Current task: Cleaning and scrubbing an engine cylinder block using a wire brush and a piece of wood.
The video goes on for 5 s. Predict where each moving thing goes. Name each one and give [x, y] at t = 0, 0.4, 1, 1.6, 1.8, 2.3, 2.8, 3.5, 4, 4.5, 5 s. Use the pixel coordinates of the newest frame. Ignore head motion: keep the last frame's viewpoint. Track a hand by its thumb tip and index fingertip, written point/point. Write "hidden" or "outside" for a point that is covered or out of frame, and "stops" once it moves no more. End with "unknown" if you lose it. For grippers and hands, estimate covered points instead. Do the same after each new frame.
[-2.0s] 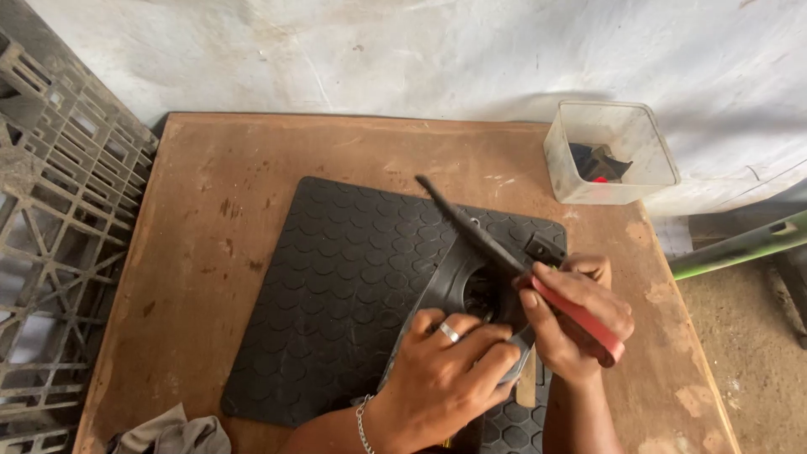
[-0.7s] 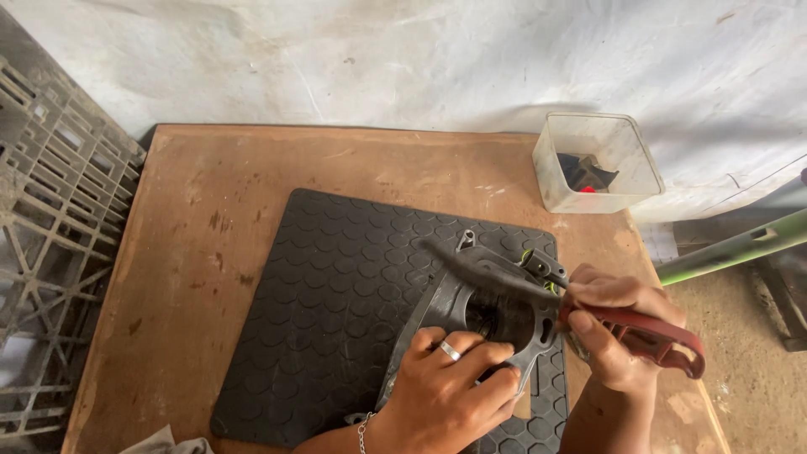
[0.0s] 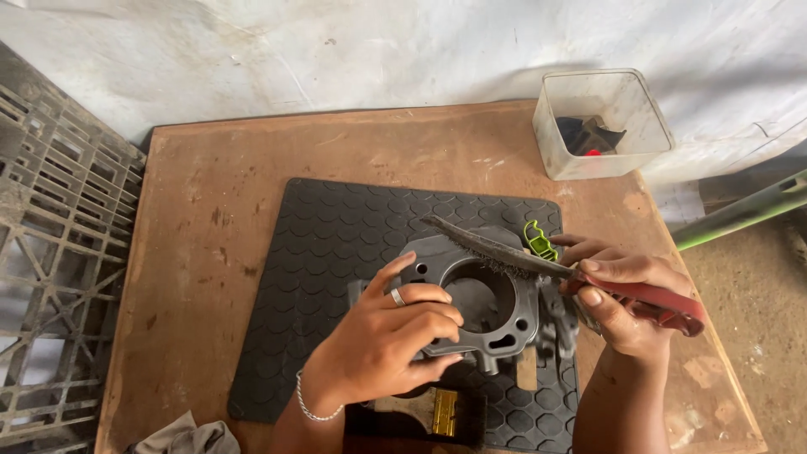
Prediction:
red-handled wire brush: [570, 276] [560, 282] [560, 291] [537, 276] [540, 275] [539, 293] [541, 291] [516, 257] [530, 268] [512, 293] [504, 307]
gray metal engine cylinder block: [469, 300] [461, 322] [464, 329] [449, 313] [449, 314] [448, 333] [455, 328] [435, 284] [433, 277] [436, 278] [428, 276]
left hand: [459, 351]/[446, 339] [423, 369]/[454, 344] [466, 351]/[454, 364] [472, 340]/[442, 354] [480, 338]/[454, 351] [475, 365]/[452, 374] [479, 384]/[468, 395] [459, 328]/[442, 335] [465, 320]/[445, 330] [463, 321]/[438, 336] [443, 320]/[420, 337]
right hand: [582, 301]/[590, 277] [571, 304]/[584, 287] [581, 313]/[586, 295] [553, 296]/[561, 281] [558, 299]/[562, 283] [556, 311]/[563, 294] [565, 315]/[559, 292] [535, 274]/[533, 256] [537, 289]/[551, 274] [512, 309]/[523, 302] [507, 323]/[518, 318]

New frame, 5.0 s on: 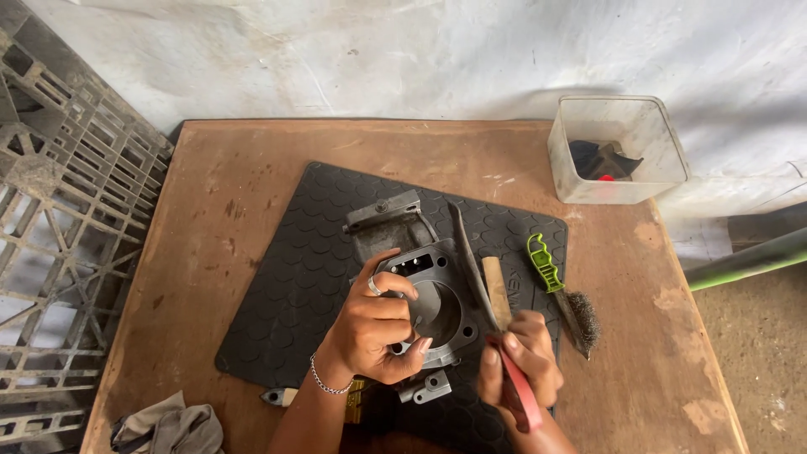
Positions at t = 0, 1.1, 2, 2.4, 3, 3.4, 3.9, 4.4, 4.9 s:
red-handled wire brush: [494, 330] [517, 388] [497, 358] [482, 322] [484, 348] [482, 349] [489, 324] [493, 317] [501, 318]
gray metal engine cylinder block: [416, 290] [422, 302] [412, 305] [407, 304] [400, 298] [396, 303] [403, 306] stops
left hand: [426, 335]/[400, 350] [427, 360]/[418, 369] [436, 353]/[407, 375] [426, 352]/[401, 373] [421, 346]/[406, 361] [414, 332]/[416, 324] [416, 336]/[420, 327] stops
right hand: [496, 348]/[507, 344] [517, 407]/[541, 409] [501, 377]/[516, 372] [482, 341]/[507, 338] [483, 369]/[506, 360] [483, 372]/[488, 353] [490, 343]/[503, 328] [493, 337]/[509, 322] [472, 366]/[517, 321]

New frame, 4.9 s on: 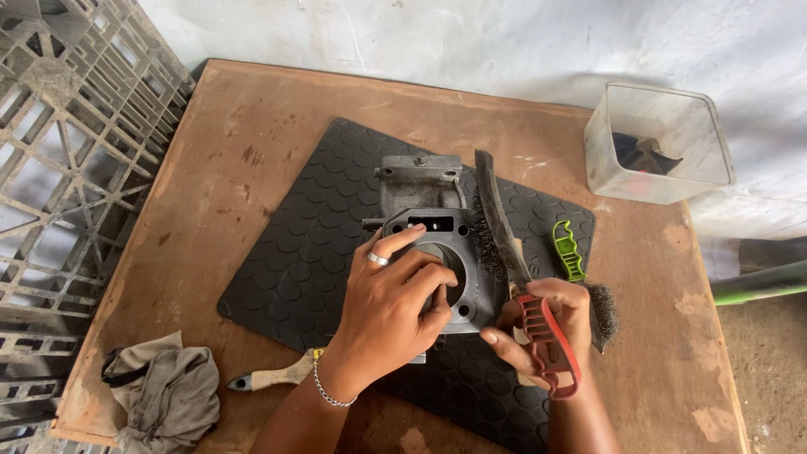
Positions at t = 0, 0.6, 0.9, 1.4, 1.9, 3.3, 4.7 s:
red-handled wire brush: [522, 288] [523, 287] [535, 321] [523, 293] [519, 296] [510, 291] [519, 330]
gray metal engine cylinder block: [429, 255] [430, 258] [429, 254] [429, 255] [431, 257] [441, 254] [449, 240]
left hand: [439, 292]/[446, 287] [440, 290]/[444, 287] [438, 290]/[445, 285] [438, 291]/[446, 284] [462, 293]/[449, 229] [414, 265]/[432, 212] [425, 265]/[444, 198]
right hand: [485, 335]/[540, 291] [521, 320]/[528, 289] [535, 359]/[522, 278] [515, 331]/[530, 261] [550, 346]/[570, 286] [502, 302]/[525, 295] [517, 343]/[528, 336]

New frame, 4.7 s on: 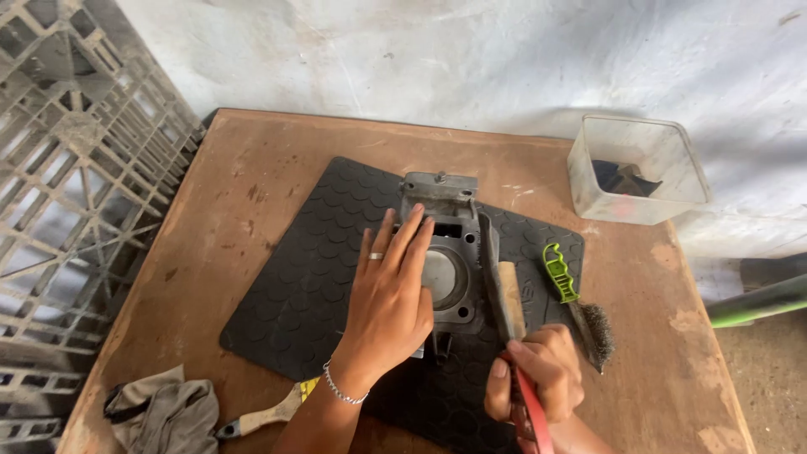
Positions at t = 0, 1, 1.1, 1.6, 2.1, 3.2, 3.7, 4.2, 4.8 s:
red-handled wire brush: [507, 346] [505, 323] [503, 289] [506, 286] [522, 285] [518, 288] [516, 284] [513, 279] [522, 297]
left hand: [416, 287]/[431, 223] [437, 292]/[447, 233] stops
right hand: [505, 358]/[516, 351] [498, 334]/[508, 330] [491, 300]/[505, 294] [497, 293]/[507, 288] [512, 292]/[530, 284] [512, 296]/[524, 291] [506, 293]/[524, 287] [503, 288]/[524, 281] [514, 306]/[531, 304]

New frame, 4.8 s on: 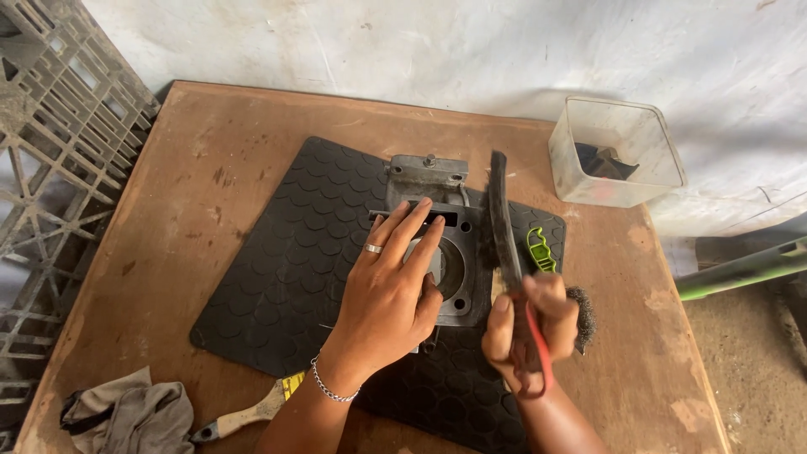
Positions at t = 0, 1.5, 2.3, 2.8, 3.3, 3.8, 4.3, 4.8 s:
red-handled wire brush: [516, 286] [507, 266] [508, 338] [504, 319] [506, 311] [503, 290] [498, 289] [494, 283]
right hand: [508, 296]/[526, 293] [497, 277]/[517, 268] [499, 353]/[522, 345] [491, 331]/[510, 329] [498, 326]/[518, 316] [492, 304]/[514, 299] [488, 305]/[507, 298] [485, 294]/[506, 292]

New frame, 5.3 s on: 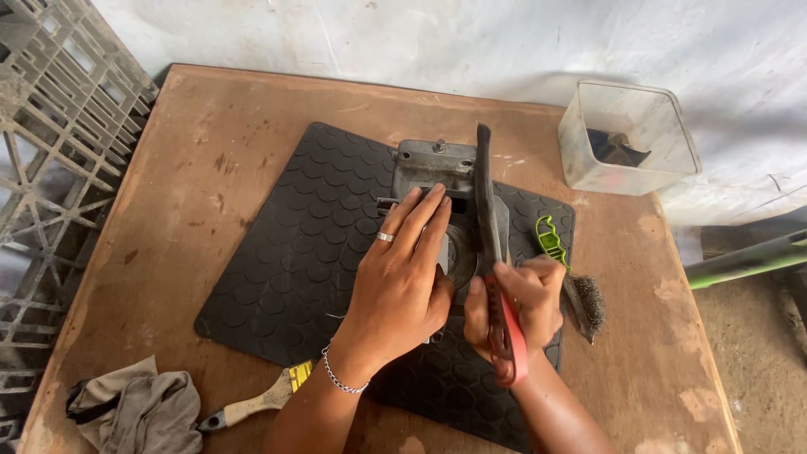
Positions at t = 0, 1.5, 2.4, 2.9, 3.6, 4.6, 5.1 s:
red-handled wire brush: [493, 266] [525, 277] [516, 327] [502, 346] [515, 306] [514, 341] [520, 349]
right hand: [481, 278]/[500, 270] [511, 292]/[539, 286] [506, 347]/[528, 336] [493, 363]/[511, 361] [505, 317]/[527, 310] [505, 367]/[517, 354] [513, 372]/[525, 359]

